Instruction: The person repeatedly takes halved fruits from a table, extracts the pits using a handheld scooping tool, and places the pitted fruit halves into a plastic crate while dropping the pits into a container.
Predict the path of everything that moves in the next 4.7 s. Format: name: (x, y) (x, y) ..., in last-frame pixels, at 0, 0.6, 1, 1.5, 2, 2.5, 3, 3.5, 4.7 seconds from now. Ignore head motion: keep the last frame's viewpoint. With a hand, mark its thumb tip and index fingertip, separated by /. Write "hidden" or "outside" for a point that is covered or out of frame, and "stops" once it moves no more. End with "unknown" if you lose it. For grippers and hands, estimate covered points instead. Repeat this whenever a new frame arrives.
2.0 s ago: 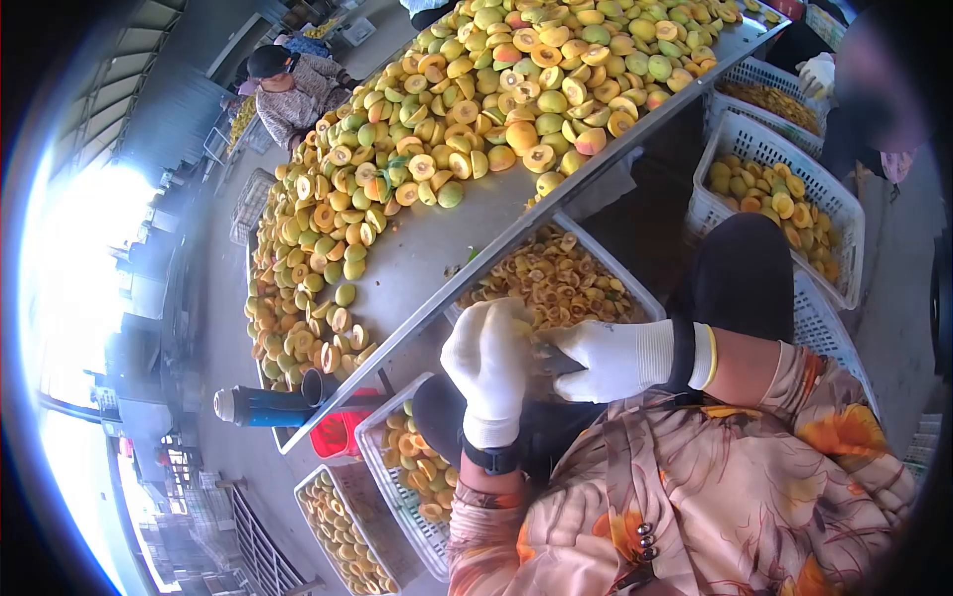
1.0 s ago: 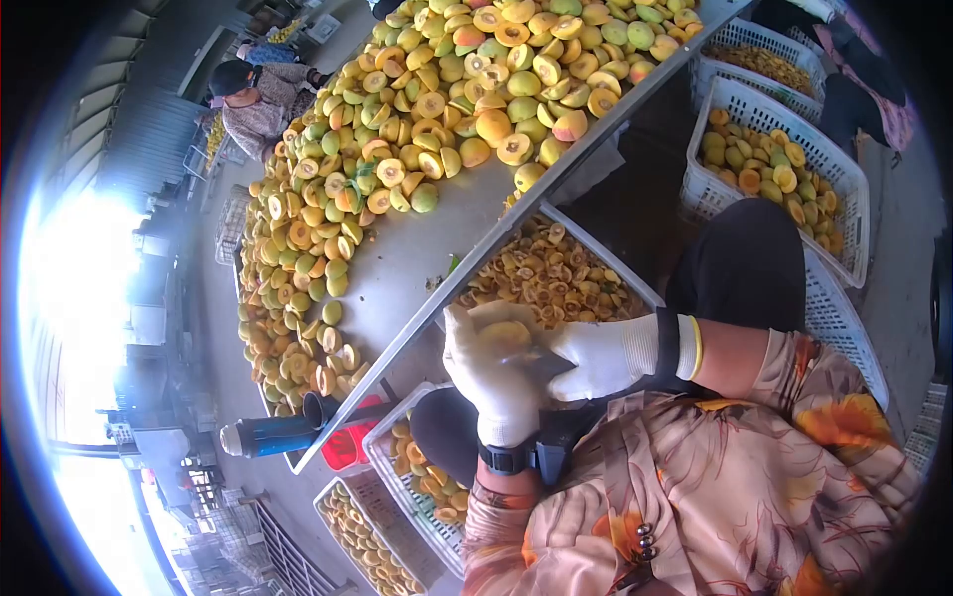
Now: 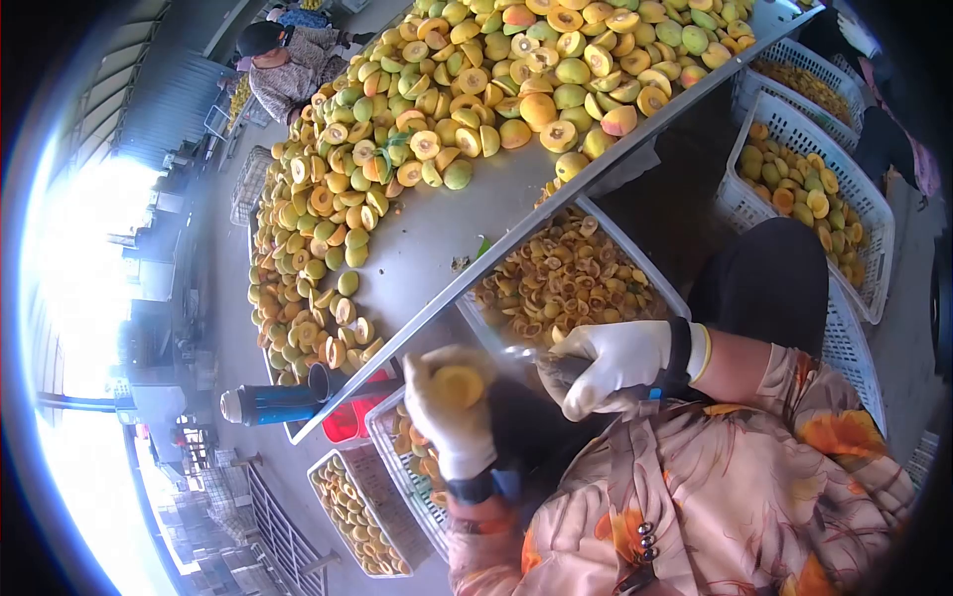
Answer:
metal pit scooping tool: (548, 362) (579, 359) (583, 342) (580, 257) (566, 342) (568, 366) (573, 359) (575, 362) (550, 374)
orange peach half: hidden hidden (542, 101) (520, 218) (524, 316) (520, 350) (530, 342) (531, 334) (524, 340)
left hand: (450, 361)/(451, 351) (501, 182)/(480, 170) (559, 110)/(524, 100) (492, 222)/(510, 184) (498, 328)/(502, 266) (489, 357)/(507, 301) (506, 348)/(527, 299) (521, 336)/(521, 294) (479, 309)/(538, 300)
right hand: (570, 407)/(576, 403) (598, 369)/(600, 359) (602, 351)/(601, 343) (573, 295)/(585, 262) (557, 376)/(571, 338) (565, 398)/(561, 359) (574, 389)/(564, 348) (566, 391)/(554, 366) (565, 411)/(576, 411)

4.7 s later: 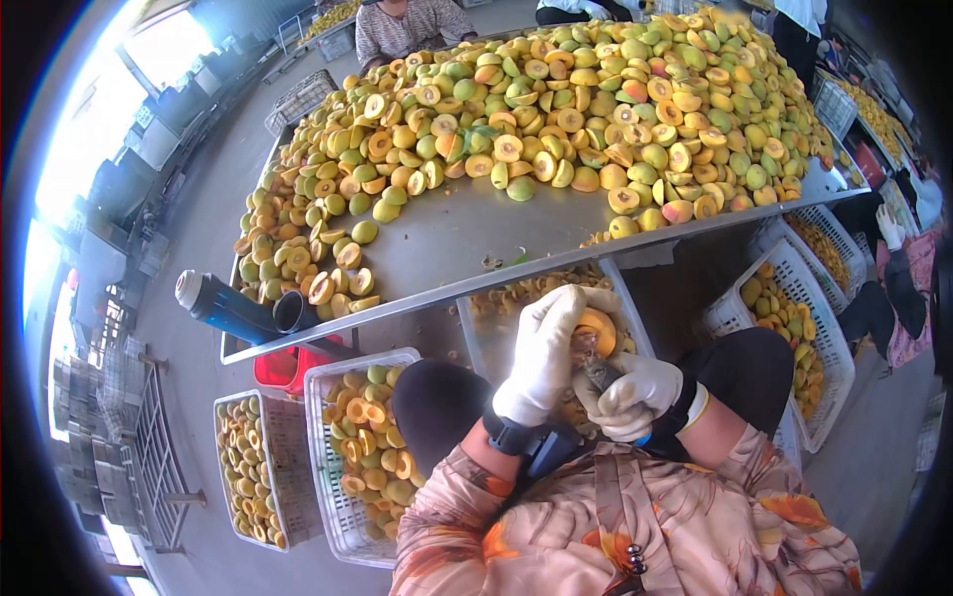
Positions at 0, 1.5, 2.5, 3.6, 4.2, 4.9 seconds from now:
metal pit scooping tool: (599, 371) (528, 310) (570, 242) (577, 243) (546, 232) (533, 227)
bunch of peach halves: (308, 209) (298, 232) (315, 255) (391, 299) (391, 293) (411, 250)
left hand: (576, 288)/(611, 306) (396, 258)/(380, 234) (272, 201)/(255, 203) (258, 226)/(243, 224) (286, 221)/(281, 217) (367, 194)/(361, 185)
right hand: (604, 407)/(606, 412) (521, 334)/(529, 327) (563, 261)/(569, 247) (569, 260)/(577, 247) (533, 253)/(539, 240) (511, 247)/(518, 235)

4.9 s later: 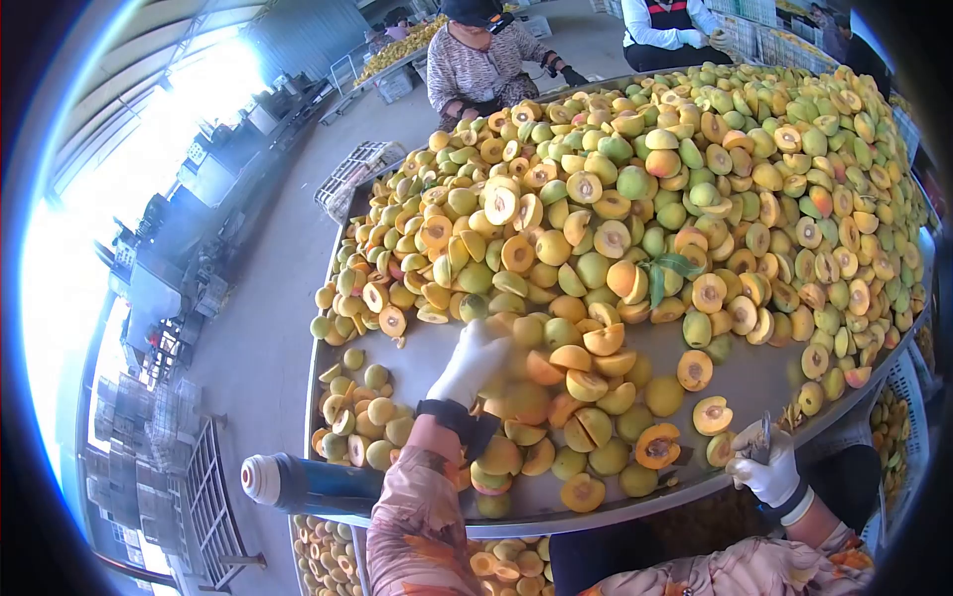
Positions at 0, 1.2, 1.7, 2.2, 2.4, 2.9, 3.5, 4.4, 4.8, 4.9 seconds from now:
metal pit scooping tool: (759, 443) (759, 445) (740, 487) (749, 591) outside outside outside (766, 538) (777, 589) outside
bunch of peach halves: (558, 399) (618, 372) (625, 392) stops
yellow-orange peach half: hidden hidden (648, 447) (748, 585) outside outside (793, 594) hidden hidden hidden
orange peach half: hidden hidden (700, 463) (700, 463) (700, 463) (700, 463) (700, 463) (702, 456) (770, 571) (775, 589)
left hand: (508, 341)/(491, 317) (549, 301)/(536, 301) (658, 434)/(651, 403) (744, 586)/(749, 552) outside/(764, 580) outside/(798, 567) (792, 587)/(810, 565) (718, 466)/(689, 448) (779, 584)/(776, 540) outside/(782, 556)
right hand: (731, 466)/(741, 452) (731, 472)/(740, 453) (729, 517)/(736, 486) outside/(750, 582) outside outside unknown

